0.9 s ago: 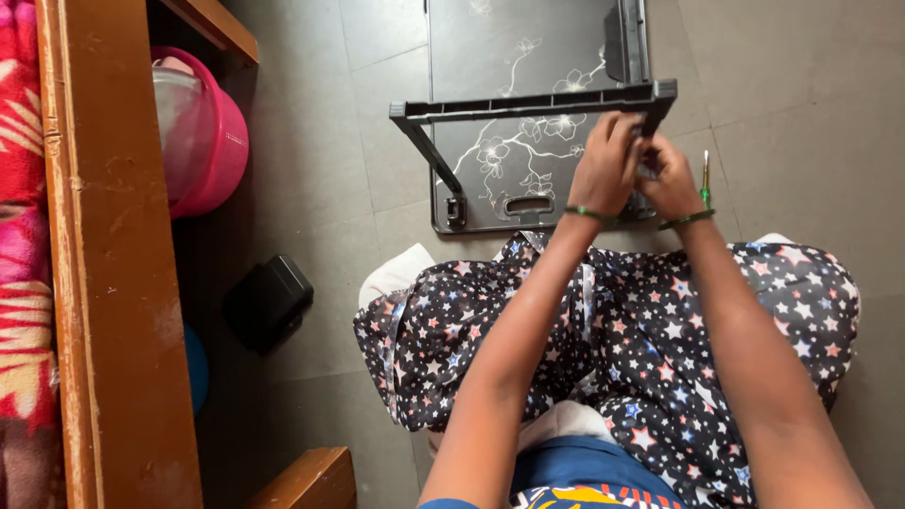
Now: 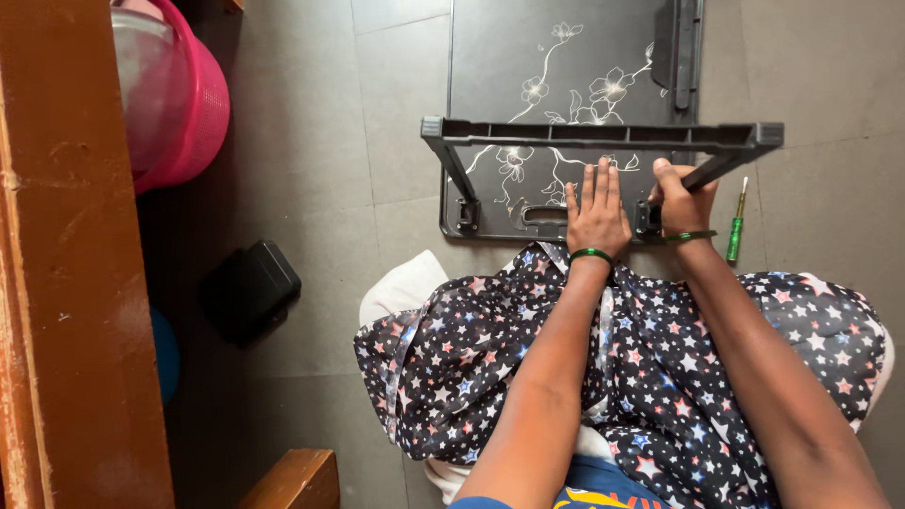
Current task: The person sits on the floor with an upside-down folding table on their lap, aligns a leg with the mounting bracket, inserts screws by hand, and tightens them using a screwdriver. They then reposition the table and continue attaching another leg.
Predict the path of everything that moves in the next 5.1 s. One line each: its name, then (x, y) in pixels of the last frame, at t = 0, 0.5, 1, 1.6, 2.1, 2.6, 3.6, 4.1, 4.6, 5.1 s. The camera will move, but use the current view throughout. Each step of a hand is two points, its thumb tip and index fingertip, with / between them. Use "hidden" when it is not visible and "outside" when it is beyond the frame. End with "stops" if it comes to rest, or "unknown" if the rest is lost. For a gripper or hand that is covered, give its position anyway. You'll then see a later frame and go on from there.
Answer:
black folding table with white flower pattern: (568, 88) (568, 88) (595, 79) (609, 71) stops
black U-shaped table leg frame: (602, 136) (595, 183) (655, 124) (714, 113) (710, 124) (711, 167) (701, 166) (695, 99) (705, 119) (685, 34)
left hand: (620, 206)/(610, 164) (622, 201)/(612, 159) (618, 224)/(617, 213) (503, 172)/(483, 167) (499, 165)/(464, 156) (507, 169)/(490, 153) (511, 170)/(495, 153) (507, 167)/(491, 149) (502, 163)/(489, 146) (501, 162)/(488, 146)
right hand: (661, 163)/(660, 191) (657, 185)/(653, 202) (707, 125)/(703, 163) (651, 185)/(713, 156) (503, 169)/(513, 183) (517, 193)/(545, 202) (518, 200)/(538, 209) (508, 185)/(536, 195) (509, 178)/(523, 195) (499, 158)/(511, 180)

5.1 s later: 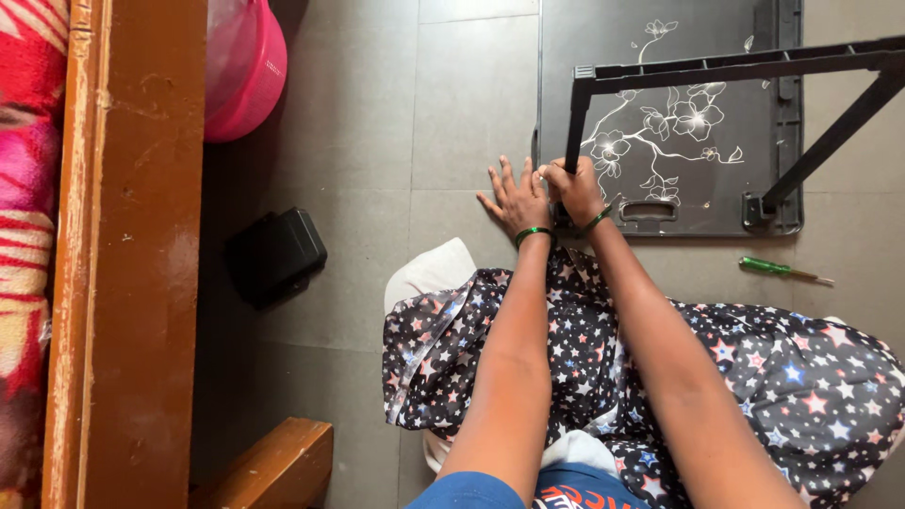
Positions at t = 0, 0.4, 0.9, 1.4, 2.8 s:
black folding table with white flower pattern: (670, 88) (670, 88) (686, 73) (704, 79) (897, 244)
black U-shaped table leg frame: (742, 65) (746, 58) (722, 55) (703, 41) (601, 35)
left hand: (537, 167)/(526, 150) (535, 164)/(526, 147) (533, 171)/(521, 146) (562, 182)/(539, 165) (562, 151)/(565, 152)
right hand: (539, 162)/(547, 185) (629, 210)/(632, 200) (744, 161)/(752, 165) (756, 146)/(761, 163) (638, 283)/(674, 300)

